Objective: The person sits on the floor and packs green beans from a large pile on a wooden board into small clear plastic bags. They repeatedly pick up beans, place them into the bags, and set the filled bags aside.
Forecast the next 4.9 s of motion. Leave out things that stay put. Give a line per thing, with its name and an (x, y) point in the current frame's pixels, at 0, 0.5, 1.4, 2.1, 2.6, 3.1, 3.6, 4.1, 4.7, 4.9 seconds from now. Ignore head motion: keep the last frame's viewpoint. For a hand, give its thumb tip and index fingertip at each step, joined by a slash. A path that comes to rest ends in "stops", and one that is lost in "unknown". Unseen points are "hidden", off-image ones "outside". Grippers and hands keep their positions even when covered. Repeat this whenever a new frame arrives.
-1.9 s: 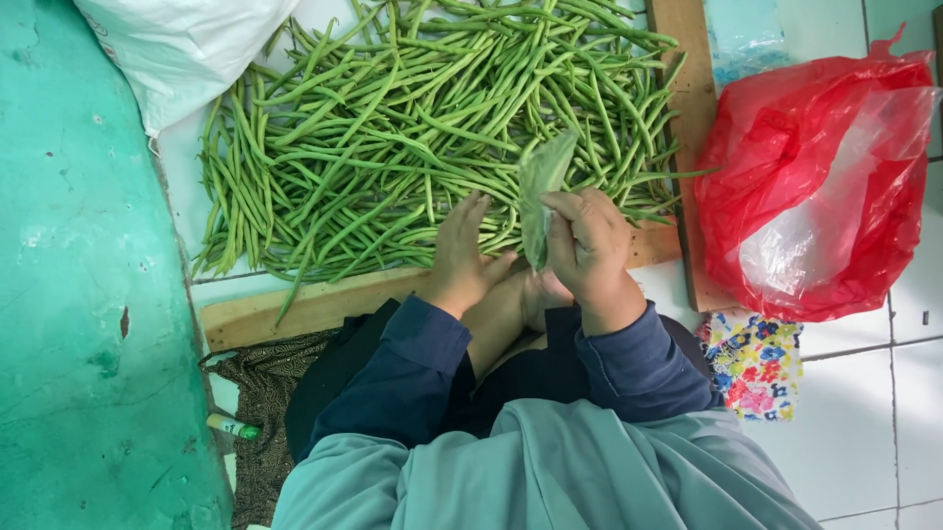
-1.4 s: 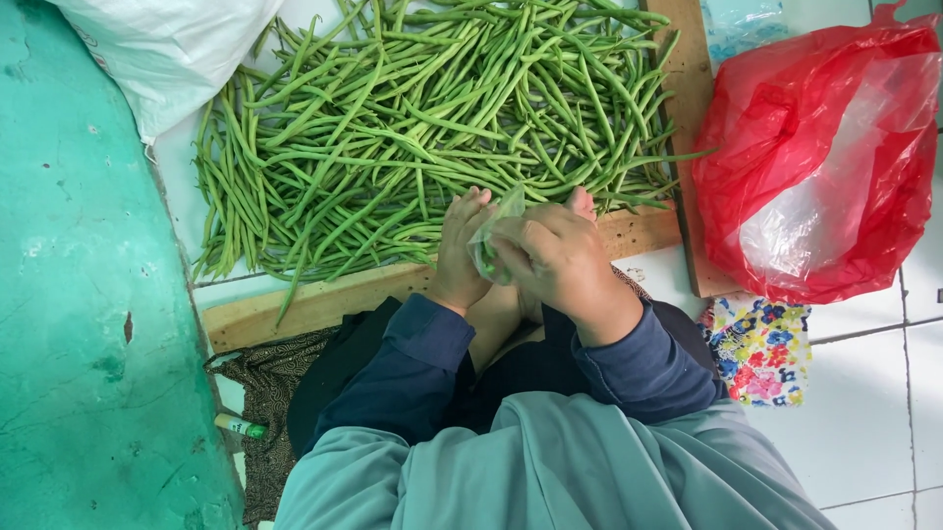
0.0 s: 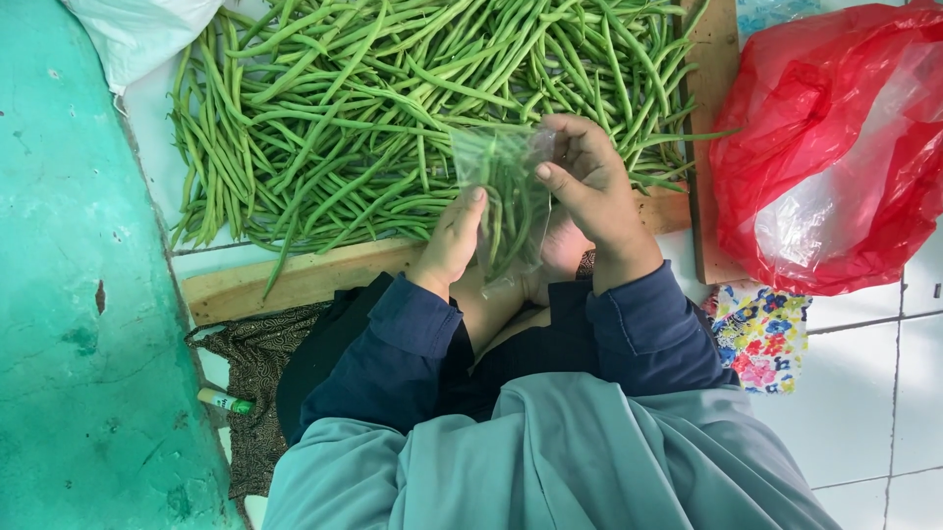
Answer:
clear plastic bag of green beans: (504, 199) (533, 200) (484, 151) (493, 156) (488, 152) stops
left hand: (485, 185)/(491, 168) (539, 250)/(528, 216) (501, 197)/(498, 164) (497, 194)/(490, 174) (492, 188)/(489, 173) (492, 194)/(489, 171) (497, 188)/(491, 169) (496, 186)/(492, 168) (492, 185)/(486, 169) (497, 197)/(487, 189)
right hand: (536, 166)/(549, 118) (572, 138)/(582, 142) (510, 201)/(511, 136) (518, 181)/(517, 143) (518, 168)/(518, 135) (512, 177)/(520, 132) (512, 175)/(520, 134) (511, 174)/(519, 135) (514, 171)/(521, 145) (518, 168)/(524, 149)

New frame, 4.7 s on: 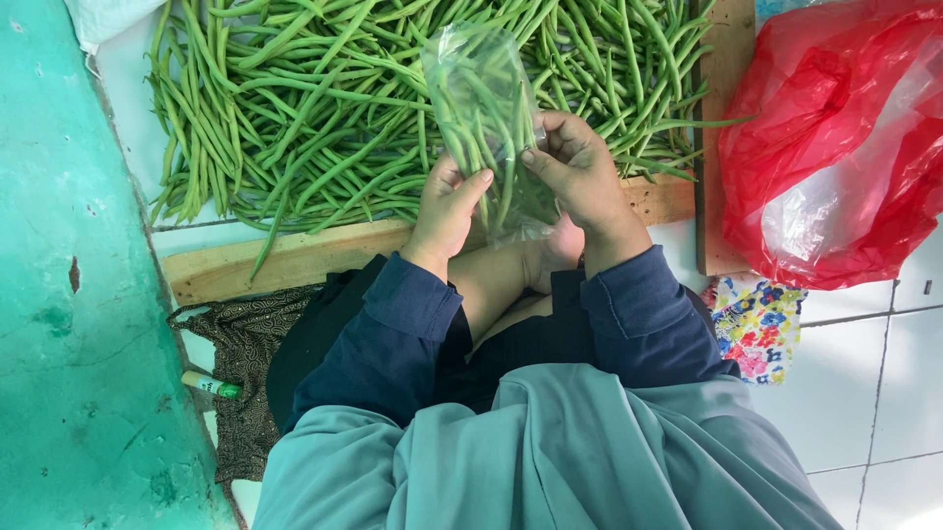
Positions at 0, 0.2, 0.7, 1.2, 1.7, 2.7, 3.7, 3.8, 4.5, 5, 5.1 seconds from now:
clear plastic bag of green beans: (489, 130) (491, 133) (468, 166) (456, 153) (384, 124) (399, 122) (518, 152) (525, 153) (543, 157) (537, 162) (536, 164)
single green bean: hidden hidden hidden hidden hidden (526, 132) (642, 191) (635, 186) (575, 156) (571, 165) (567, 170)
left hand: (497, 169)/(492, 151) (501, 182)/(492, 173) (503, 175)/(501, 168) (477, 196)/(476, 182) (417, 150)/(403, 203) (428, 166)/(420, 151) (507, 186)/(506, 166) (511, 185)/(513, 167) (519, 186)/(522, 163) stops
right hand: (520, 155)/(529, 126) (525, 151)/(532, 131) (525, 164)/(525, 160) (537, 147)/(535, 138) (550, 135)/(544, 127) (537, 141)/(535, 120) (711, 245)/(718, 223) (692, 233)/(699, 212) (572, 162)/(582, 140) (555, 171)/(577, 170) (540, 183)/(570, 174)

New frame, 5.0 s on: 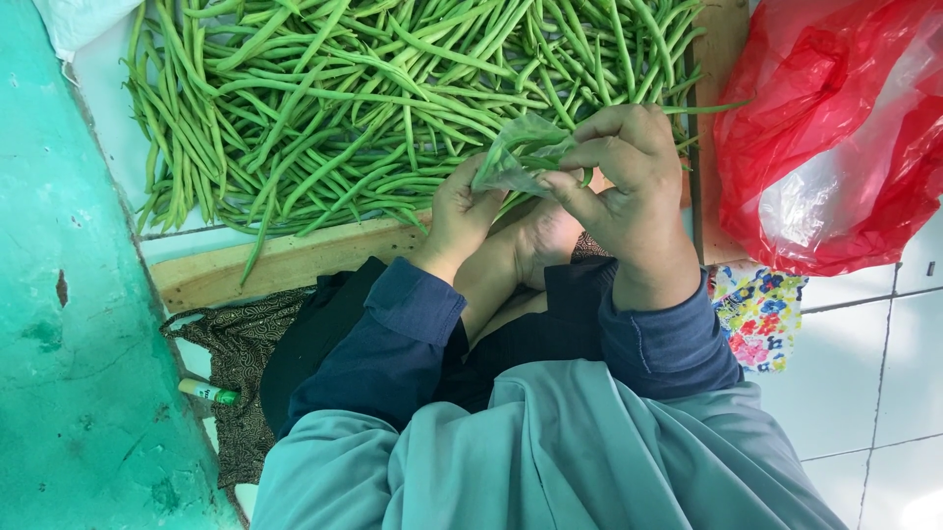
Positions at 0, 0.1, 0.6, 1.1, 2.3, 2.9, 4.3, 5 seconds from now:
clear plastic bag of green beans: (525, 156) (523, 158) (523, 148) (478, 133) (497, 184) (484, 188) (483, 185) (460, 291)
left hand: (508, 180)/(510, 158) (506, 180)/(510, 158) (509, 180)/(511, 160) (495, 172)/(496, 154) (484, 187)/(485, 166) (463, 164)/(472, 154) (457, 162)/(469, 164) (405, 311)/(418, 298)
right hand: (541, 166)/(563, 165) (525, 179)/(556, 168) (558, 162)/(551, 148) (511, 174)/(517, 107) (497, 201)/(498, 170) (494, 173)/(489, 160) (523, 152)/(509, 167) (473, 300)/(498, 289)

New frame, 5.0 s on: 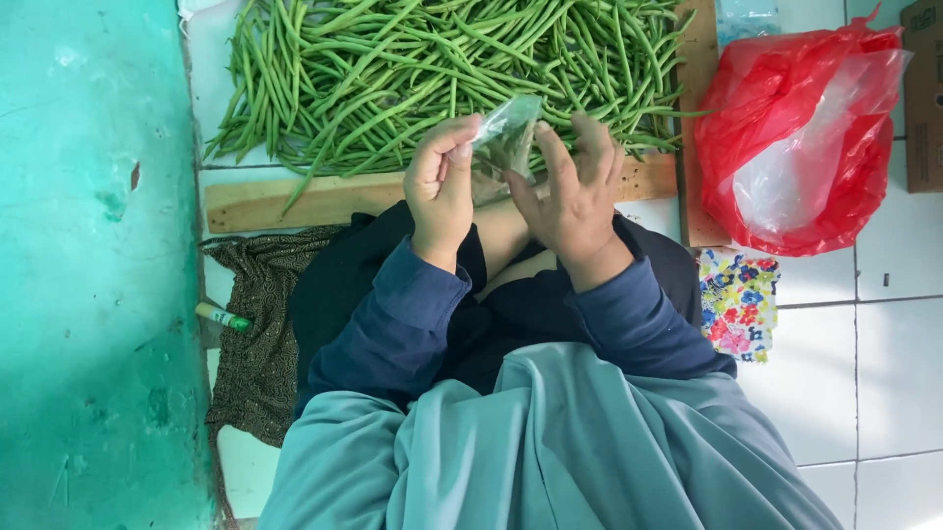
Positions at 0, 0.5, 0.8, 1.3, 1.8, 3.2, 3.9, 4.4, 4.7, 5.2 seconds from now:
clear plastic bag of green beans: (505, 143) (516, 221) (542, 260) (399, 249) (262, 227) (222, 249) stops
left hand: (465, 142)/(478, 130) (503, 274)/(508, 272) (481, 333)/(459, 292) (326, 332)/(312, 289) (270, 303)/(251, 292) (294, 298)/(263, 285) (330, 281)/(326, 283) (478, 276)/(476, 244) (506, 270)/(518, 245) (715, 236)/(743, 219)
right hand: (511, 166)/(540, 124) (508, 251)/(522, 229) (541, 288)/(555, 269) (388, 299)/(416, 321) (249, 226)/(240, 199) (281, 227)/(269, 204) (428, 255)/(436, 245) (480, 201)/(487, 194) (685, 154)/(687, 146) (744, 208)/(764, 203)

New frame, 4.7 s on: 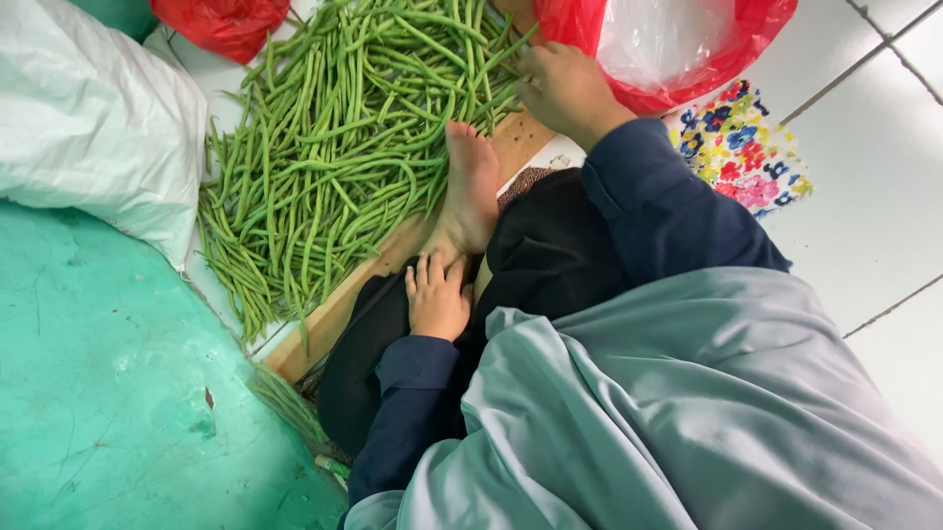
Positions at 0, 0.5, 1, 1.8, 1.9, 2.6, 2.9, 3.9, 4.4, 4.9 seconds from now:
small clear plastic bag: hidden hidden hidden (384, 90) (305, 126) (375, 169) (375, 159) (331, 187) (284, 207) (273, 216)
left hand: (466, 288)/(462, 260) (628, 117)/(643, 78) (608, 148)/(617, 107) (356, 156)/(391, 122) (316, 165)/(319, 128) (367, 204)/(380, 199) (365, 208)/(375, 198) (367, 193)/(366, 186) (276, 221)/(291, 218) (259, 235)/(280, 230)
right hand: (523, 81)/(523, 70) (650, 57)/(668, 35) (652, 70)/(654, 70) (410, 147)/(415, 144) (343, 174)/(350, 169) (373, 123)/(375, 98) (386, 126)/(389, 122) (366, 144)/(367, 150) (401, 135)/(396, 125) (437, 160)/(440, 162)

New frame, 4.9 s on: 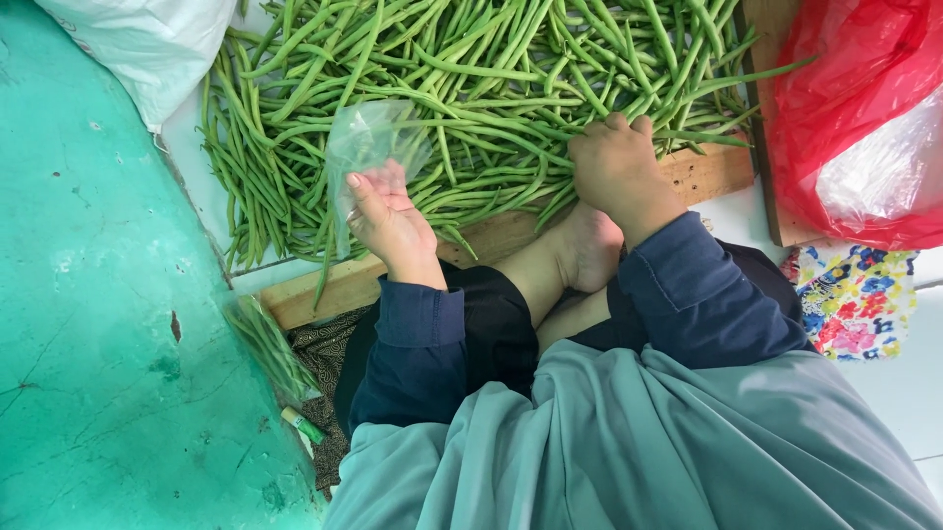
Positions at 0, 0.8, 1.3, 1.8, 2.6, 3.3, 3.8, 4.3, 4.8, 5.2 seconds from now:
small clear plastic bag: (376, 159) (393, 157) (434, 169) (438, 173) (399, 169) (381, 167) (403, 169) (440, 165) (437, 160) (383, 149)
single green bean: hidden (570, 148) (522, 137) (467, 163) hidden hidden hidden hidden hidden hidden
single green bean: hidden hidden hidden hidden hidden (588, 86) (574, 127) (471, 151) (450, 136) hidden
left hand: (348, 177)/(377, 181) (364, 177)/(382, 181) (443, 174)/(454, 186) (466, 172)/(477, 181) (377, 175)/(397, 182) (358, 182)/(365, 161) (389, 176)/(410, 180) (462, 174)/(467, 173) (441, 173)/(454, 154) (363, 178)/(373, 147)
right hand: (583, 162)/(584, 164) (720, 114)/(686, 122) (612, 118)/(589, 109) (518, 176)/(529, 157) (541, 141)/(550, 139) (713, 96)/(714, 87) (703, 123)/(704, 114) (545, 163)/(547, 152) (519, 172)/(520, 137) (523, 186)/(525, 162)

